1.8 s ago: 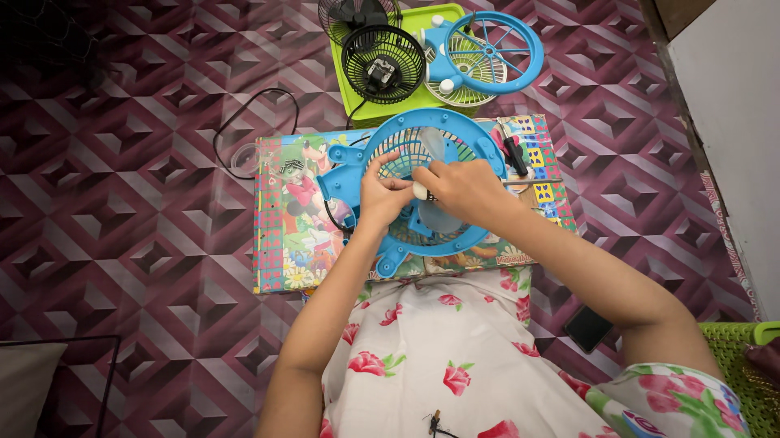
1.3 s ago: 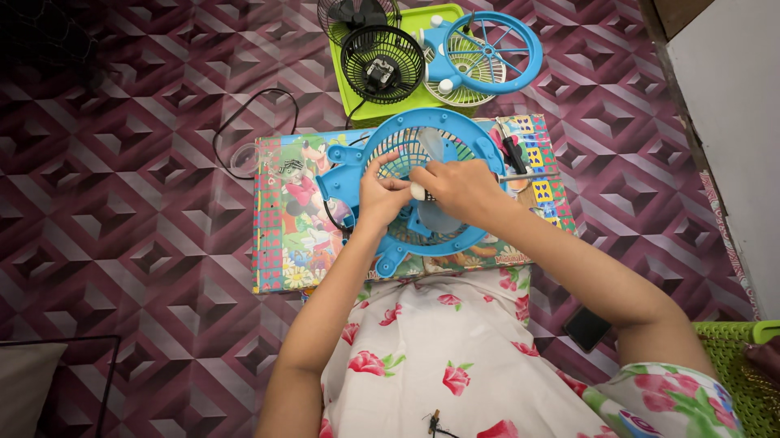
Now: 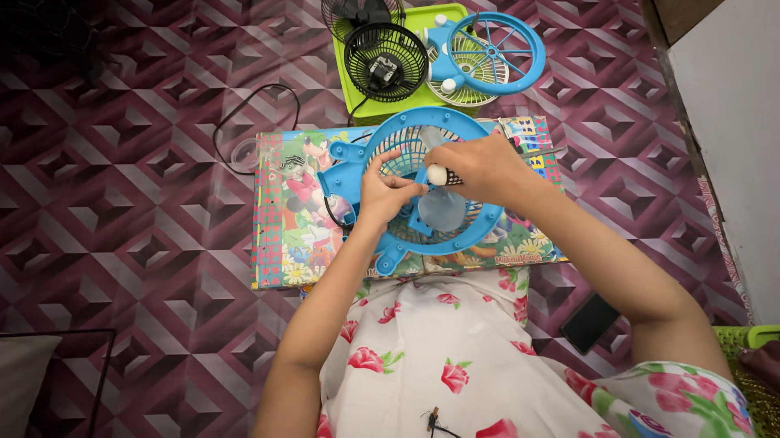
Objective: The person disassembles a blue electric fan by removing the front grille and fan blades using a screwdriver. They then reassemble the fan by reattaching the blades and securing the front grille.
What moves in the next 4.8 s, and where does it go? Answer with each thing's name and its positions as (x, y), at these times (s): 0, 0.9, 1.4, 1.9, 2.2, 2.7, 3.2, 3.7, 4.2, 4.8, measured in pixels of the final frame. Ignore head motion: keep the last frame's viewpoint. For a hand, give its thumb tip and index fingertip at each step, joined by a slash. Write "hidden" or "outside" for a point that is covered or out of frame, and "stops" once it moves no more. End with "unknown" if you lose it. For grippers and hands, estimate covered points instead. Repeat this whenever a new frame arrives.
stars-and-stripes screwdriver: (485, 167) (470, 173) (479, 163) (468, 174) (469, 172) (470, 174) (468, 174) (460, 176) (558, 152) (540, 209)
translucent fan blade with blue motor mount: (435, 192) (436, 202) (436, 193) (435, 199) (434, 198) (436, 201) (436, 200) (435, 201) (438, 178) (439, 147)
right hand: (440, 187)/(435, 167) (431, 191)/(421, 178) (441, 188)/(428, 165) (426, 188)/(418, 172) (431, 191)/(418, 172) (429, 190)/(419, 174) (428, 193)/(418, 174) (431, 192)/(418, 173) (539, 144)/(548, 127) (509, 199)/(521, 170)

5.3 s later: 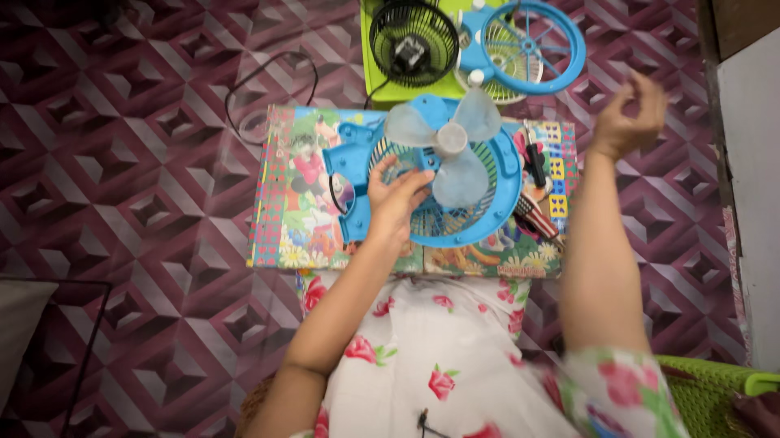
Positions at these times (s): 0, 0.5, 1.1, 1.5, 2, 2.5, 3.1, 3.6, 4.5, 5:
translucent fan blade with blue motor mount: (448, 144) (442, 140) (434, 154) (437, 157) (461, 156) (440, 148) (443, 163) (444, 165) (425, 175) (419, 180)
left hand: (427, 178)/(396, 159) (427, 173)/(395, 161) (426, 174)/(393, 163) (430, 177)/(397, 164) (436, 179)/(406, 158) (429, 181)/(399, 169) (431, 193)/(396, 172) (427, 206)/(396, 178) (410, 192)/(425, 156) (404, 200)/(434, 157)
right hand: (635, 81)/(634, 69) (529, 73)/(525, 73) (432, 158)/(438, 153) (436, 157)/(435, 144) (492, 175)/(471, 174) (476, 215)/(459, 214) (450, 198)/(439, 193) (454, 205)/(444, 195) (433, 214)/(427, 204) (428, 217)/(429, 205)

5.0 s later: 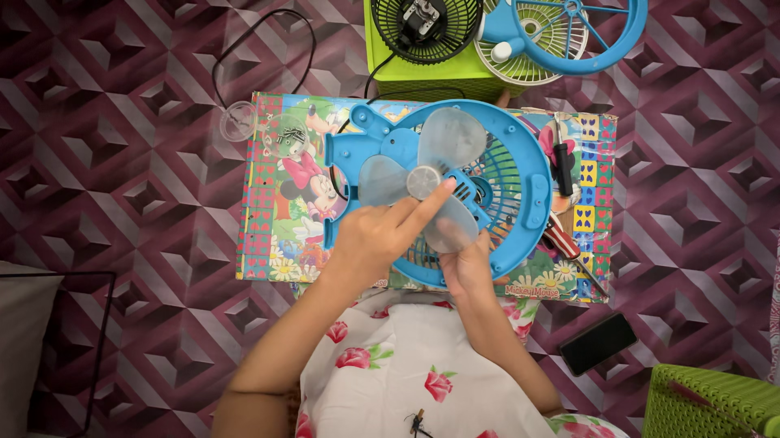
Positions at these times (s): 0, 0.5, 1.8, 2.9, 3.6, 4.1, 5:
translucent fan blade with blue motor mount: (431, 186) (442, 186) (441, 189) (470, 173) (474, 183) (424, 175) (438, 183)
left hand: (409, 223)/(447, 182) (426, 205)/(414, 168) (429, 202)/(396, 175) (426, 219)/(419, 176) (422, 195)/(421, 167) (399, 201)/(398, 179) (414, 207)/(384, 162)
right hand: (443, 223)/(447, 201) (447, 222)/(459, 201) (445, 220)/(465, 210) (486, 201)/(450, 197) (472, 218)/(443, 199) (428, 212)/(406, 203) (435, 223)/(401, 215)

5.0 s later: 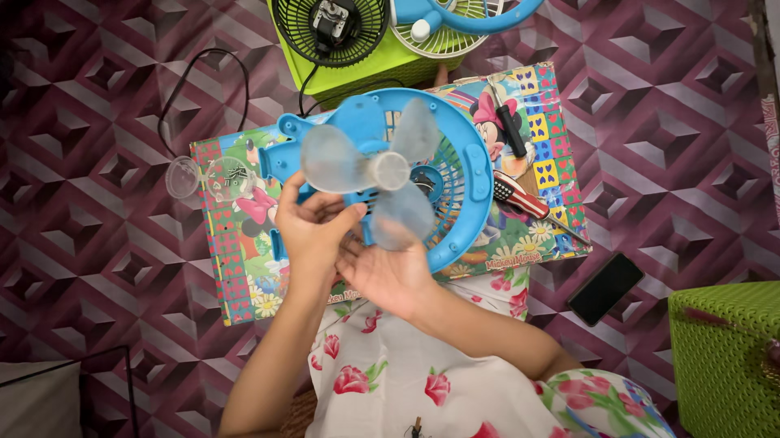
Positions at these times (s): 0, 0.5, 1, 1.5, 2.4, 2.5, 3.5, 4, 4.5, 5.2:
stars-and-stripes screwdriver: (536, 208) (536, 208) (536, 208) (536, 208) (536, 208) (536, 208) (536, 208) (536, 208) (567, 181) (620, 134)
translucent fan blade with blue motor mount: (380, 175) (411, 177) (411, 198) (405, 189) (403, 193) (402, 193) (403, 199) (407, 201) (416, 202) (417, 209)
blue fan housing with rear grille: (395, 183) (392, 174) (400, 167) (402, 157) (408, 151) (407, 152) (401, 153) (406, 152) (411, 156) (411, 161)
left hand: (361, 207)/(321, 169) (392, 195)/(374, 151) (389, 211)/(394, 177) (389, 206)/(391, 157) (392, 214)/(387, 187) (391, 214)/(383, 187) (395, 214)/(391, 198) (398, 224)/(391, 195) (396, 229)/(396, 201) (398, 232)/(400, 209)
right hand: (387, 217)/(353, 218) (440, 320)/(413, 303) (445, 200)/(423, 166) (437, 199)/(403, 166) (432, 210)/(410, 182) (433, 211)/(409, 183) (440, 215)/(400, 184) (435, 212)/(403, 191) (470, 198)/(458, 165) (613, 138)/(634, 123)

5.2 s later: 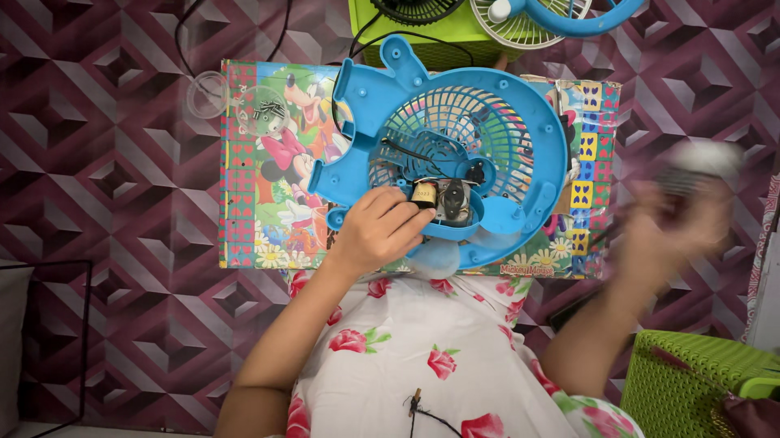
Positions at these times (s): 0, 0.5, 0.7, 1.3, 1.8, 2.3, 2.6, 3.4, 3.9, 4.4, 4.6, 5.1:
stars-and-stripes screwdriver: (668, 197) (563, 168) (526, 156) (518, 145) (498, 135) (528, 122) (499, 117) (710, 224) (560, 187) hidden hidden hidden
translucent fan blade with blue motor mount: (446, 215) (452, 220) (451, 218) (449, 218) (450, 219) (450, 218) (452, 220) (457, 179) (479, 147) (490, 112) (497, 113) (484, 136)
blue fan housing with rear grille: (453, 163) (457, 164) (455, 162) (452, 161) (452, 162) (453, 162) (458, 164) (455, 153) (458, 141) (457, 128) stops
left hand: (417, 232)/(430, 213) (423, 233)/(437, 214) (424, 229)/(435, 213) (421, 229)/(435, 214) (421, 231)/(435, 215) (421, 232)/(435, 211) (424, 227)/(438, 214) (431, 184)/(430, 152) (430, 140)/(428, 124) (444, 129)/(442, 123) (451, 133)/(449, 123) (464, 144)/(453, 127)
right hand: (650, 192)/(675, 184) (547, 191)/(624, 133) (503, 171)/(594, 99) (502, 162)/(579, 91) (483, 148)/(559, 58) (490, 139)/(594, 40) (463, 134)/(550, 35) (750, 200)/(761, 202) (534, 186)/(576, 153) (553, 180)/(580, 155) (506, 184)/(512, 171) (490, 151)/(495, 143)

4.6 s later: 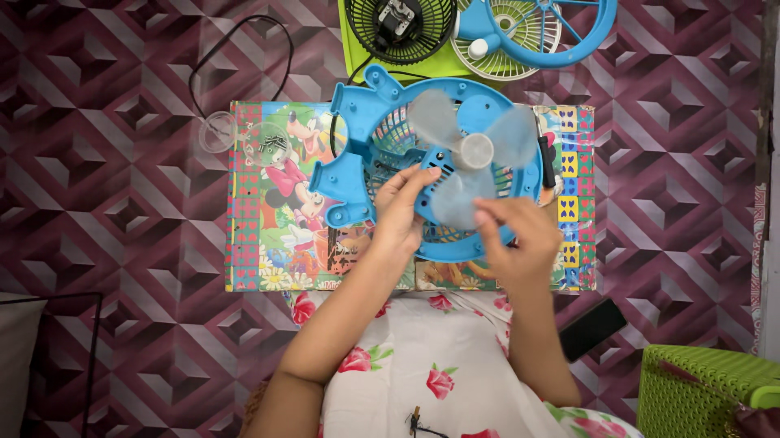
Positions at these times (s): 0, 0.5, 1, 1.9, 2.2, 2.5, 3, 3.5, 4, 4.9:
translucent fan blade with blue motor mount: (469, 156) (457, 172) (447, 174) (438, 184) (436, 185) (436, 182) (437, 180) stops
left hand: (433, 174)/(431, 167) (444, 181)/(434, 169) (443, 178)/(432, 169) (427, 167)/(430, 162) (423, 164)/(434, 157) (424, 164)/(428, 155) (426, 162)/(427, 149) (427, 161)/(427, 147) (426, 159)/(425, 147) (432, 165)/(428, 146)
right hand: (478, 209)/(481, 197) (460, 181)/(462, 174) (458, 166)/(474, 164) (436, 160)/(434, 141) (436, 166)/(438, 145) (440, 153)/(441, 135) (442, 150)/(449, 139) (443, 148)/(451, 142) (447, 148)/(454, 144) (449, 159)/(453, 145)

